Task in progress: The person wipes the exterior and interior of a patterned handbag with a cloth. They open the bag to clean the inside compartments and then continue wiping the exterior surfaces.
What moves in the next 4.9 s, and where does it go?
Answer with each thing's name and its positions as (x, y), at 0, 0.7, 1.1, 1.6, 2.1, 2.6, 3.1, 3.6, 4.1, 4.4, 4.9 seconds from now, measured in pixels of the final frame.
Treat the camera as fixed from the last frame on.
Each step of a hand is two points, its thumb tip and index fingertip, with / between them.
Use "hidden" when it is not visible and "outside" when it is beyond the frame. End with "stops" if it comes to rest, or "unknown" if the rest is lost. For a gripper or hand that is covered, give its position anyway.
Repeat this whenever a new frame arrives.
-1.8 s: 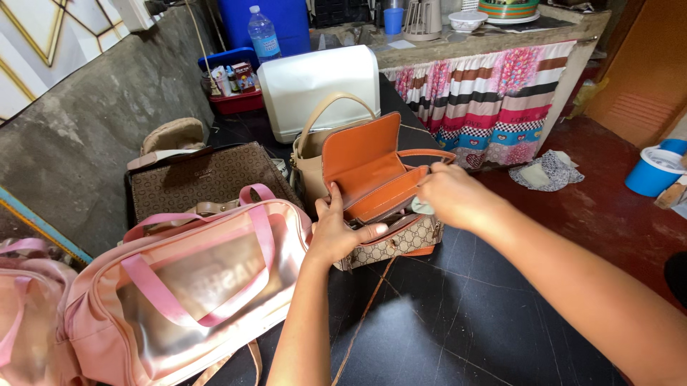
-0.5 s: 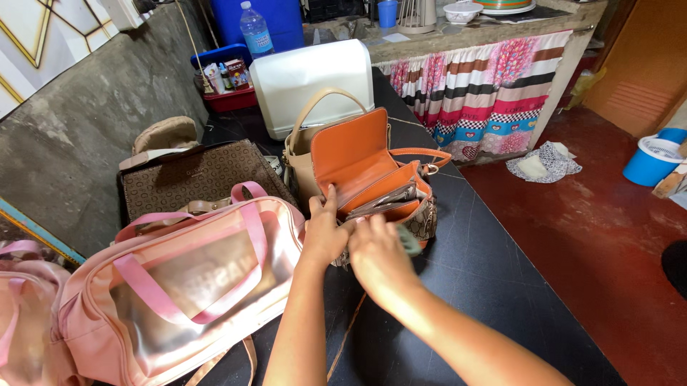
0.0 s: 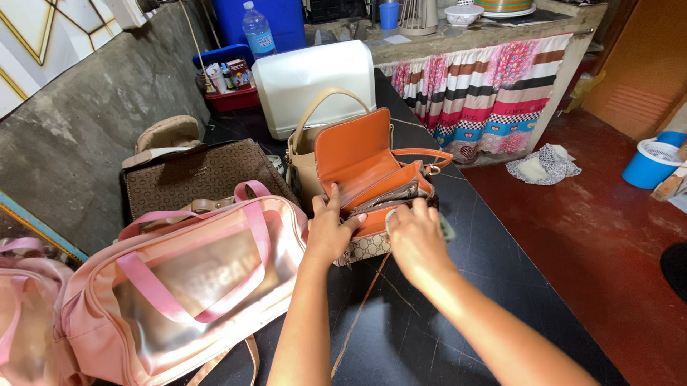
pale green printed cloth: (442, 227) (403, 217) (404, 252) (419, 193) (373, 200) (384, 181) (378, 179) (410, 227) (414, 199) (409, 225) (398, 199)
left hand: (363, 218)/(330, 185) (360, 214)/(328, 184) (357, 214)/(328, 183) (359, 218)/(323, 188) (341, 235)/(332, 219) (340, 235)/(334, 211) (353, 244)/(336, 210) (372, 269)/(333, 209) stops
right hand: (400, 231)/(397, 224) (413, 227)/(408, 216) (354, 253)/(354, 243) (438, 211)/(418, 187) (371, 226)/(351, 194) (390, 208)/(376, 172) (389, 196)/(366, 174) (432, 240)/(406, 220) (432, 219)/(412, 198) (425, 245)/(406, 225) (406, 216)/(389, 193)

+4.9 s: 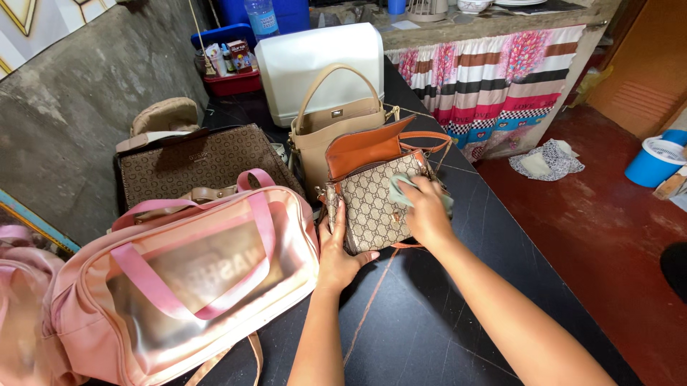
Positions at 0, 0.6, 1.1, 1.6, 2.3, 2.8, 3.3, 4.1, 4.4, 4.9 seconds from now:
pale green printed cloth: (409, 190) (361, 223) (364, 210) (431, 219) (423, 179) (433, 210) (416, 178) (371, 196) (401, 178) (371, 216)
left hand: (378, 259)/(338, 199) (352, 258)/(327, 198) (353, 244)/(332, 198) (375, 254)/(337, 200) (375, 254)/(349, 203) (375, 254)/(347, 203) (375, 254)/(343, 201) (373, 253)/(337, 200) (377, 254)/(336, 200) (369, 258)/(335, 199)
right hand: (416, 208)/(400, 183) (364, 245)/(344, 227) (361, 231)/(347, 210) (446, 236)/(427, 220) (438, 202)/(424, 181) (442, 233)/(421, 210) (418, 195)/(406, 167) (366, 218)/(351, 190) (399, 190)/(384, 165) (365, 241)/(355, 219)

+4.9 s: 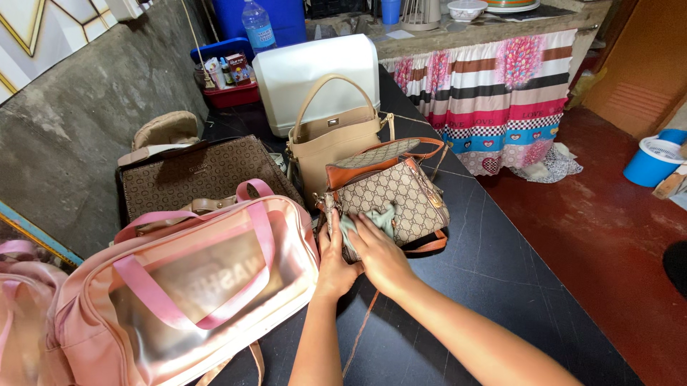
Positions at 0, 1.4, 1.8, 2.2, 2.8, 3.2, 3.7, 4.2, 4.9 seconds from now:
patterned handbag with orange lining: (386, 198) (383, 202) (379, 204) (379, 204) (373, 202) (373, 200) (393, 190) stops
pale green printed cloth: (368, 224) (423, 161) (425, 195) (435, 221) (415, 217) (422, 220) (430, 219) (419, 225) (403, 256)
left hand: (368, 266)/(332, 209) (376, 269)/(332, 207) (375, 269)/(332, 207) (374, 268)/(330, 206) (374, 269)/(331, 207) (368, 246)/(338, 210) (435, 252)/(405, 199) (370, 212)/(380, 213) (383, 219)/(393, 221)
right hand: (362, 249)/(352, 228) (440, 190)/(426, 161) (437, 219)/(418, 196) (460, 238)/(437, 220) (430, 207)/(437, 192) (439, 208)/(444, 204) (430, 189)/(428, 168) (432, 227)/(421, 188) (428, 228)/(412, 193)

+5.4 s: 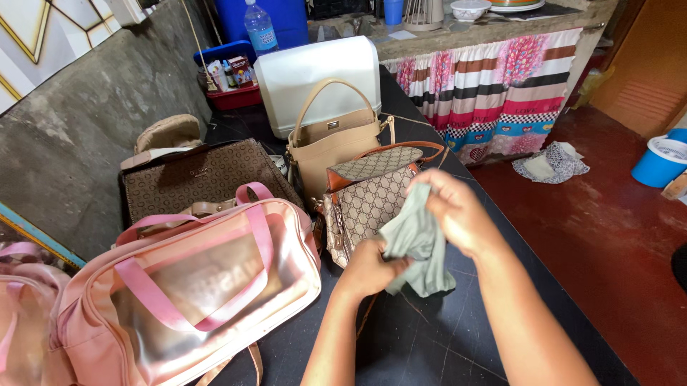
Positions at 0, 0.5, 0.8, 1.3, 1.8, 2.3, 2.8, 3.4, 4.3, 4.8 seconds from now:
pale green printed cloth: (416, 242) (389, 258) (378, 237) (389, 226) (402, 249) (414, 292) (412, 263) (410, 242) (402, 216) (396, 211)
left hand: (411, 261)/(409, 250) (377, 216)/(393, 222) (353, 217)/(369, 211) (337, 212)/(353, 214) (316, 207)/(320, 200) (402, 252)/(401, 239) (348, 228)/(358, 224) (350, 233)/(345, 211) (312, 193)/(305, 177) (307, 195)/(296, 184)
right hand: (427, 204)/(409, 191) (416, 210)/(411, 207) (408, 246)/(407, 248) (458, 182)/(448, 177) (476, 177)/(467, 172) (397, 249)/(387, 235) (418, 242)/(399, 193) (447, 179)/(435, 158) (478, 146)/(469, 141) (477, 157)/(482, 133)

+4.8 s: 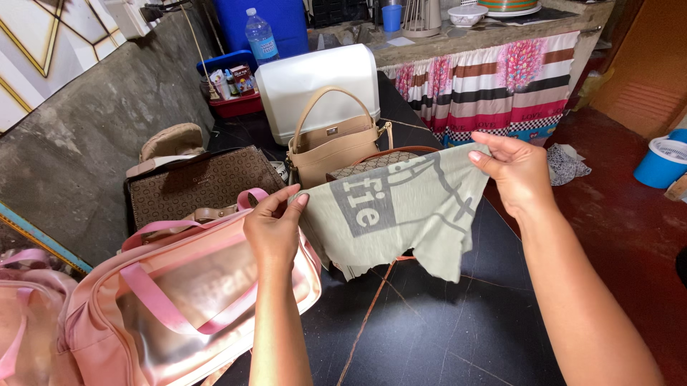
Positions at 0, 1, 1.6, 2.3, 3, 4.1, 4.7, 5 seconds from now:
pale green printed cloth: (393, 212) (401, 230) (394, 224) (391, 246) (409, 259) (389, 241) (396, 230) (392, 230)
left hand: (304, 199)/(294, 188) (352, 188)/(352, 184) (365, 199)/(364, 193) (396, 206)/(396, 197) (406, 258)/(410, 246) (382, 215)/(376, 211) (392, 236)/(399, 216) (376, 219)/(379, 213)
right hand: (472, 157)/(476, 134) (419, 168)/(413, 162) (400, 185)/(391, 162) (398, 214)/(384, 193) (407, 191)/(405, 181) (407, 248)/(392, 235) (403, 206)/(390, 214) (403, 209)/(389, 205)

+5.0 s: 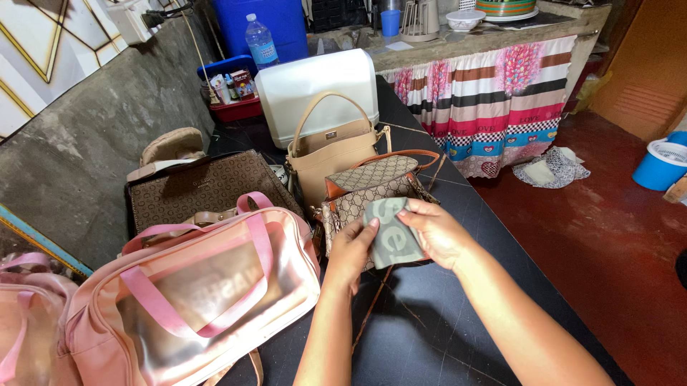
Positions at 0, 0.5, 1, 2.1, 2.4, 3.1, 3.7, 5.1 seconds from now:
patterned handbag with orange lining: (379, 193) (379, 193) (375, 210) (365, 207) (366, 210) (356, 216) (358, 215) (365, 211)
pale green printed cloth: (392, 232) (376, 237) (412, 196) (331, 201) (344, 242) (415, 223) (420, 213) (347, 207)
left hand: (375, 221)/(378, 215) (367, 223)/(375, 220) (358, 247)/(334, 219) (364, 273)/(314, 227) (356, 269)/(315, 226) (370, 279)/(334, 222) (371, 279)/(335, 223) (369, 274)/(309, 227)
right hand: (402, 211)/(388, 207) (378, 237)/(380, 207) (412, 213)/(417, 186) (349, 219)/(333, 192) (363, 268)/(334, 250) (443, 239)/(412, 226) (437, 239)/(411, 213) (368, 228)/(338, 199)

